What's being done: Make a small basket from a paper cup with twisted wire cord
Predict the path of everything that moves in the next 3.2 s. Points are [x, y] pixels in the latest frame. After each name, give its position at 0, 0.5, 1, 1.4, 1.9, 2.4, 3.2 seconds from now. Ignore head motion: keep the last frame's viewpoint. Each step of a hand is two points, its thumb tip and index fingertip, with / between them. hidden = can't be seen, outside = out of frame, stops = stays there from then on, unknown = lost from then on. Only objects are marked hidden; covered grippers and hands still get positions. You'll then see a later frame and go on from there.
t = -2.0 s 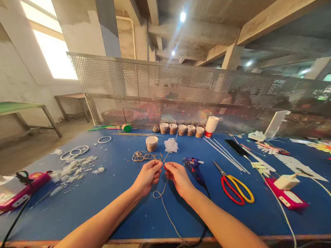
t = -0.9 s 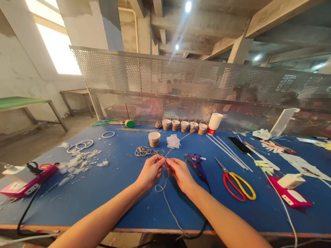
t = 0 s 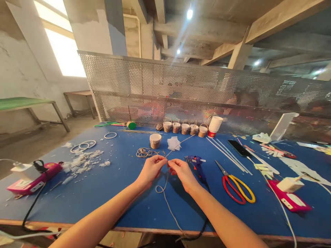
thin wire with twisted cord: [167, 157] [164, 159] [162, 162] [158, 162] [155, 170] [154, 164] [156, 166]
length of jute twine: [164, 194] [162, 192] [160, 192] [158, 196] [158, 201] [157, 200] [161, 197]
left hand: [169, 159]/[166, 163] [163, 165]/[161, 168] [147, 166]/[148, 158] [153, 169]/[152, 167] [151, 168]/[149, 168] [150, 170]/[147, 174] [149, 169]/[150, 166]
right hand: [168, 161]/[168, 166] [169, 158]/[167, 161] [166, 162]/[163, 167] [163, 164]/[161, 168] [158, 171]/[158, 173] [159, 167]/[159, 168] [159, 171]/[159, 169]

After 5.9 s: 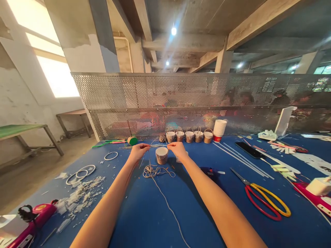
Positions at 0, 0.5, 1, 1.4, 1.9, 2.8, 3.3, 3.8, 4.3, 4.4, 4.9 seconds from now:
thin wire with twisted cord: [158, 145] [159, 146] [160, 146] [160, 145] [180, 169] [177, 221] [170, 222] [167, 224] [144, 202] [148, 201] [168, 201]
length of jute twine: hidden hidden [164, 197] [164, 200] [178, 228] outside outside outside [228, 223] [233, 229] outside
right hand: [165, 145]/[166, 143] [165, 144]/[166, 142] [165, 145]/[166, 142] [170, 146]/[170, 147] [199, 187]/[199, 190] [189, 210]/[179, 201] [168, 221]/[165, 220] [177, 230]/[173, 235] [240, 224]/[239, 233] [249, 236]/[247, 245] [266, 201]/[260, 194]

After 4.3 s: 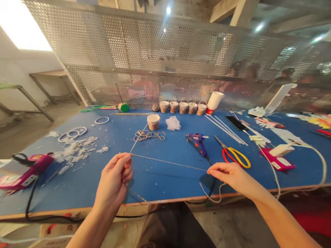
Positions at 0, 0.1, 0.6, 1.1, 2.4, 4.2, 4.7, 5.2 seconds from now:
red and yellow scissors: [232, 154] [232, 154] [230, 154] [248, 154] [131, 132] [134, 135] [222, 135] hidden
thin wire with twisted cord: [129, 154] [133, 154] [152, 155] [136, 145] [115, 126] [105, 124] [123, 127] [145, 145]
length of jute twine: [199, 169] [202, 173] [177, 190] [173, 179] [142, 155] [145, 158] [153, 163] [164, 168]
left hand: [133, 154]/[130, 159] [135, 155]/[133, 159] [156, 155]/[152, 160] [140, 144]/[137, 147] [120, 124]/[117, 128] [108, 121]/[106, 125] [128, 126]/[124, 129] [147, 142]/[148, 145]
right hand: [208, 170]/[206, 176] [212, 177]/[210, 182] [233, 159]/[230, 155] [240, 157]/[229, 145] [120, 133]/[128, 133] [129, 136]/[134, 133] [213, 135]/[217, 125] unknown

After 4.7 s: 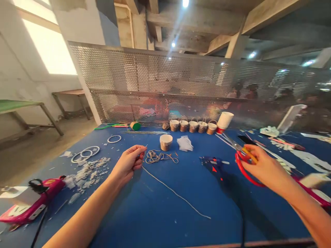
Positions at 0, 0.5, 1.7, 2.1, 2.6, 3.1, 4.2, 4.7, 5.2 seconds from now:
red and yellow scissors: [246, 160] hidden [254, 166] stops
blue hot glue gun: [214, 166] [214, 166] [214, 166] [214, 166] [214, 166] [214, 166] [216, 162] [206, 173] [206, 175]
thin wire with twisted cord: [144, 149] [165, 170] [186, 171] [187, 172] [188, 172] [188, 171] [180, 159] [179, 161] [180, 163]
length of jute twine: [175, 193] [188, 200] [200, 192] [201, 191] [201, 193] [203, 192] [210, 191] stops
left hand: [149, 149]/[144, 152] [168, 167]/[167, 170] [191, 169]/[186, 173] [192, 170]/[188, 175] [194, 170]/[188, 178] [192, 169]/[187, 176] [186, 156]/[181, 158] [185, 159]/[178, 165] [185, 160]/[182, 166]

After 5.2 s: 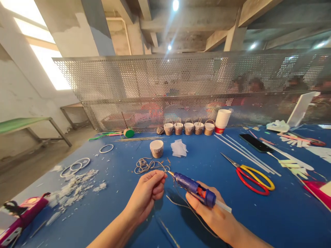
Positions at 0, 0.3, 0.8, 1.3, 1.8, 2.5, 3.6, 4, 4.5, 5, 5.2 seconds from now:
blue hot glue gun: [194, 188] [193, 189] [196, 188] [195, 189] [197, 188] [198, 189] [201, 191] [202, 204] [200, 206] [196, 207] [197, 206]
left hand: [167, 172]/[166, 179] [168, 173]/[166, 181] [167, 172]/[166, 181] [166, 172]/[167, 178] [167, 172]/[168, 178] [166, 172]/[167, 178] [166, 174]/[166, 178] [164, 175]/[165, 183] [161, 174]/[159, 182] [163, 178]/[164, 186] [163, 178]/[163, 186]
right hand: [188, 195]/[186, 204] [188, 195]/[186, 205] [189, 192]/[188, 204] [188, 194]/[187, 203] [189, 193]/[185, 201] [191, 192]/[187, 203] [194, 196]/[192, 208] [196, 207]/[188, 215] [193, 206]/[184, 215] [188, 206]/[186, 219] [188, 208]/[182, 218]

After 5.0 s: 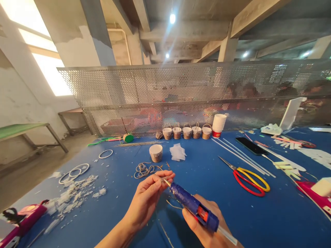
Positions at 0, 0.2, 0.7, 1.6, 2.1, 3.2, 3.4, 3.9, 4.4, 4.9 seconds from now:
blue hot glue gun: [194, 206] [195, 205] [195, 203] [195, 203] [195, 203] [200, 169] stops
thin wire with twisted cord: [161, 180] [161, 180] [162, 181] [162, 181] [162, 181] [154, 176] [157, 178] [164, 188] [167, 187] [166, 187]
length of jute twine: [176, 207] [176, 207] [176, 207] [176, 207] [176, 207] [176, 207] [176, 207] [176, 207] [193, 216] [193, 216]
left hand: [164, 181]/[164, 189] [163, 181]/[163, 189] [163, 180]/[163, 189] [162, 180]/[163, 189] [163, 180]/[163, 188] [156, 174]/[154, 183] [157, 177]/[156, 186] [164, 188]/[165, 196] [168, 185]/[171, 192] [168, 186]/[167, 192]
right hand: [187, 207]/[186, 221] [188, 209]/[182, 219] [187, 207]/[183, 218] [186, 208]/[181, 218] [188, 212]/[179, 218] [194, 168]/[196, 170] [211, 176]/[216, 175] [175, 196]/[166, 184] [179, 185]/[178, 190] [181, 185]/[181, 192]

